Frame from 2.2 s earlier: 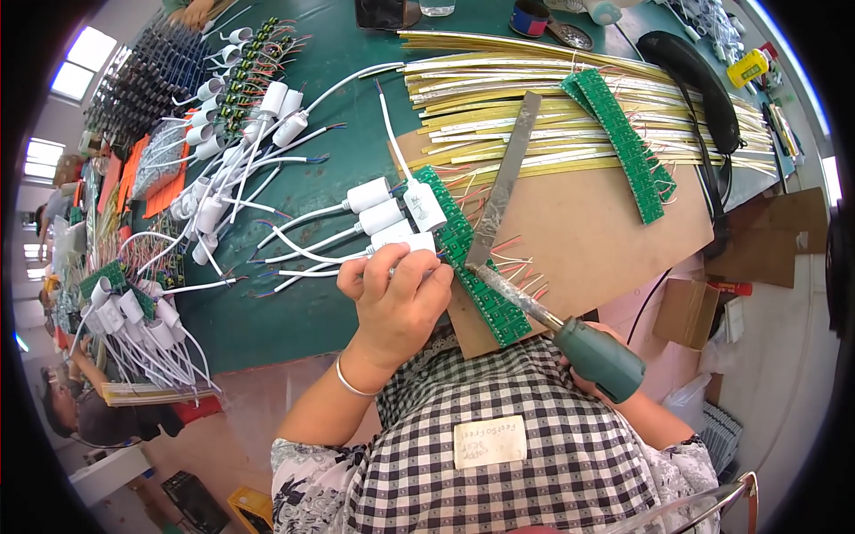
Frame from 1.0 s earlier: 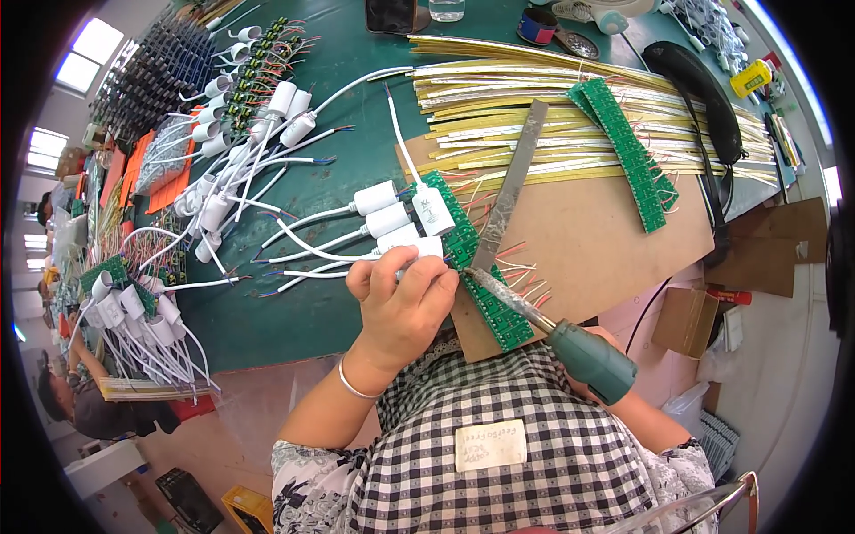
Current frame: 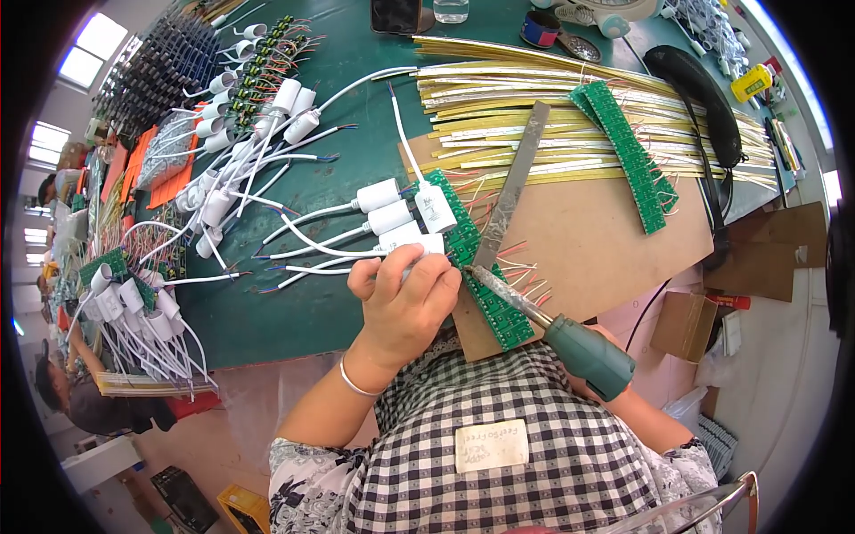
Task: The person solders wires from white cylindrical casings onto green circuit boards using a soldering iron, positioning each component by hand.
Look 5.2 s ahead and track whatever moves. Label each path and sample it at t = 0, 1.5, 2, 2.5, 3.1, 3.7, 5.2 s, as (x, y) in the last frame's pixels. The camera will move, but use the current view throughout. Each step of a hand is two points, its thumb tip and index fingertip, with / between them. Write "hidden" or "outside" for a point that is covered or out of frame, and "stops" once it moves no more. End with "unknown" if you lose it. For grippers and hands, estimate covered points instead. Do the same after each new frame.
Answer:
green-handled soldering iron: (558, 331) (566, 335) (572, 325) (607, 281) (610, 270) (608, 272) (567, 331)
left hand: (442, 280)/(449, 278) (441, 280)/(449, 277) (441, 279)/(447, 275) (463, 300)/(461, 295) (470, 313)/(466, 288) (460, 312)/(447, 286) (439, 286)/(445, 278)
right hand: (556, 367)/(568, 329) (597, 363)/(576, 335) (565, 360)/(572, 323) (596, 325)/(597, 293) (594, 319)/(597, 284) (593, 324)/(595, 290) (568, 370)/(569, 338)

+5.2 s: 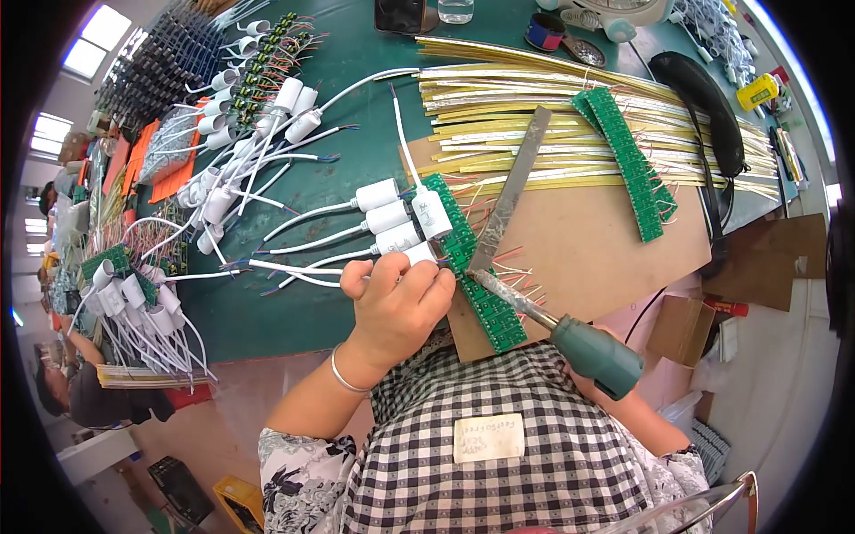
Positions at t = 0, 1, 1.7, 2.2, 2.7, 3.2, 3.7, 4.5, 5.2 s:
green-handled soldering iron: (564, 331) (569, 330) (567, 331) (576, 328) (579, 327) (568, 336) (552, 334) (569, 335) (582, 325)
right hand: (563, 370)/(565, 338) (566, 356)/(568, 336) (565, 356)/(571, 333) (562, 365)/(570, 331) (562, 361)/(567, 332) (574, 363)/(571, 333) (588, 382)/(570, 333) (583, 352)/(566, 331) (567, 357)/(570, 326)

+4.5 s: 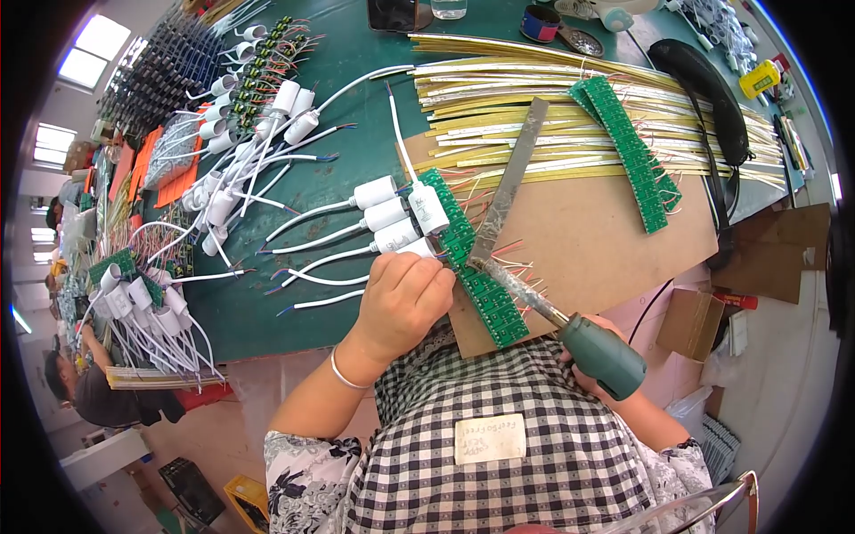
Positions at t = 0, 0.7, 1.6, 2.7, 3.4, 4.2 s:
green-handled soldering iron: (573, 330) (586, 319) (605, 301) (599, 284) (586, 313) (573, 336)
white cylindrical casing with cable: (302, 127) (302, 127) (306, 121) (378, 278) (441, 298) (441, 298)
left hand: (443, 285)/(447, 275) (444, 292)/(447, 281) (308, 127)/(303, 107) (393, 295)/(388, 252) (449, 295)/(447, 290) (451, 293)/(450, 290)
right hand: (588, 347)/(570, 326) (571, 352)/(574, 321) (590, 344)/(586, 320) (590, 335)/(585, 296) (576, 353)/(580, 321) (573, 374)/(580, 329)

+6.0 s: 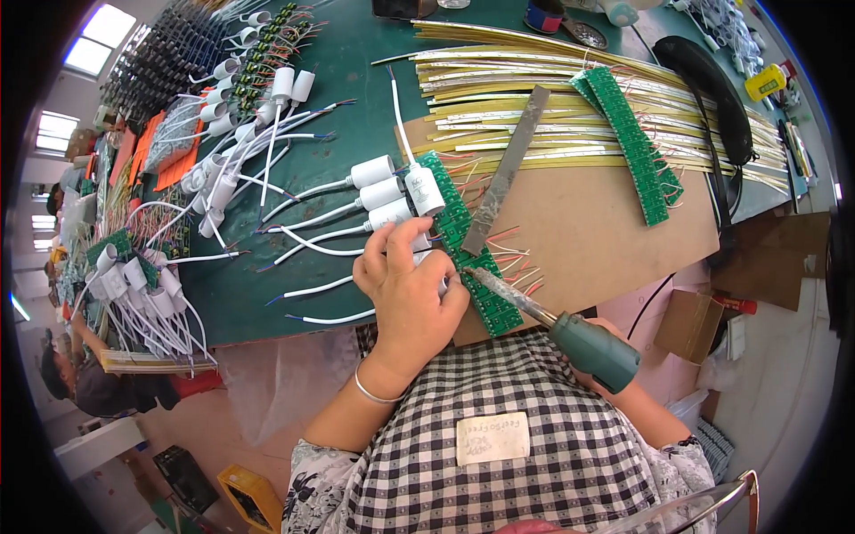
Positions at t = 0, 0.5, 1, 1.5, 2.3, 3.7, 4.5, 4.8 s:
green-handled soldering iron: (562, 328) (580, 329) (578, 328) (612, 300) (599, 294) (585, 304) (573, 333) (566, 331)
white cylindrical casing with cable: hidden hidden hidden hidden hidden (423, 322) (448, 306) (448, 303)
right hand: (565, 359)/(569, 327) (571, 368)/(572, 323) (568, 367)/(572, 320) (594, 329)/(588, 320) (588, 338)/(590, 294) (580, 342)/(577, 311) (578, 376)/(579, 331) (570, 372)/(579, 328)

